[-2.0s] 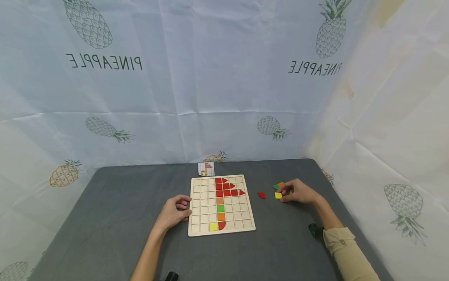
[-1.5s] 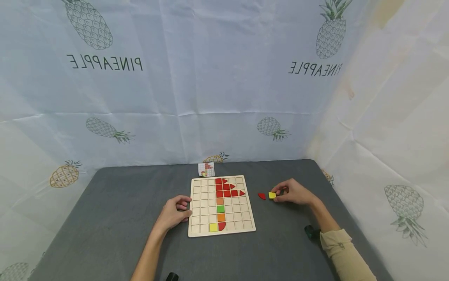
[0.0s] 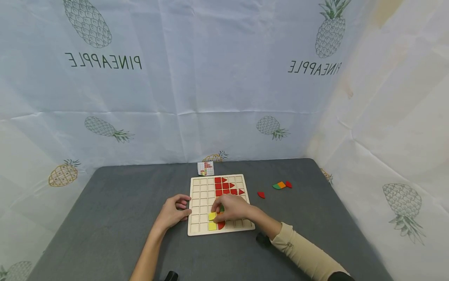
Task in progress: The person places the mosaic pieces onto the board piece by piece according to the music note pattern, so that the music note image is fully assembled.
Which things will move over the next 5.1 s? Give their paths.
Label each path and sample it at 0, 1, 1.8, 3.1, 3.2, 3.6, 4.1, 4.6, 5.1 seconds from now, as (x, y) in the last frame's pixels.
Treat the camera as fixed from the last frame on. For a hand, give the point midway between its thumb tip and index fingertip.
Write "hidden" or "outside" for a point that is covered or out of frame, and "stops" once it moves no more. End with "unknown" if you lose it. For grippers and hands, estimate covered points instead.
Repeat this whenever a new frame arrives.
orange square tile: (281, 185) (281, 185) hidden (280, 184) (278, 183) (264, 183) (232, 197) (211, 215) (205, 217)
right hand: (213, 221) (230, 208) (271, 188) (279, 186) (277, 185) (262, 186) (229, 201) (208, 220) (202, 222)

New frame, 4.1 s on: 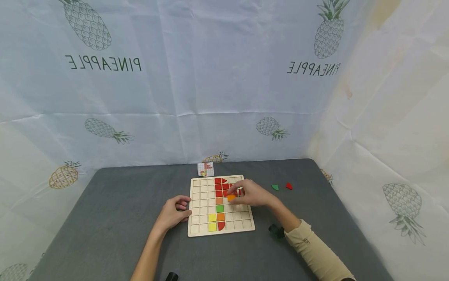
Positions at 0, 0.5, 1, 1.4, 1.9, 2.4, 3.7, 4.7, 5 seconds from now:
orange square tile: (232, 197) (211, 216) (204, 218) stops
green quarter-circle tile: (276, 187) (276, 187) (276, 187) (276, 187) (276, 187) (276, 187) (275, 187) (254, 189) (238, 197)
right hand: (229, 202) (208, 221) (202, 223) (205, 222) (211, 221) (229, 203) (276, 189) (254, 193) (237, 202)

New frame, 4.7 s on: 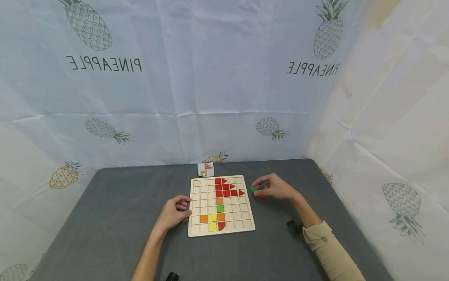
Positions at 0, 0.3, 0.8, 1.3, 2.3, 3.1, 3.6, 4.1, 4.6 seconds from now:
green quarter-circle tile: (254, 189) (238, 197) (213, 218) (205, 228) stops
right hand: (254, 193) (237, 202) (213, 224) (203, 232) (203, 234) (204, 232) (224, 210) (259, 191) (286, 186)

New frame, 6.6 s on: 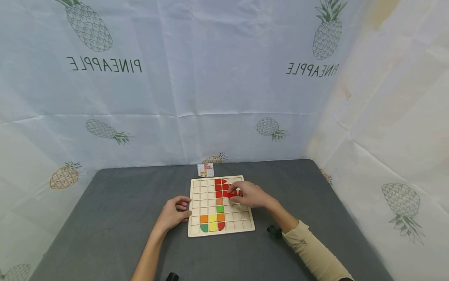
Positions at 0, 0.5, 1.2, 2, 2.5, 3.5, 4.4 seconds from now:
red quarter-circle tile: (231, 195) (214, 208) (212, 210) stops
right hand: (229, 199) (212, 212) (210, 213) (247, 194) (262, 198) (260, 199) unknown

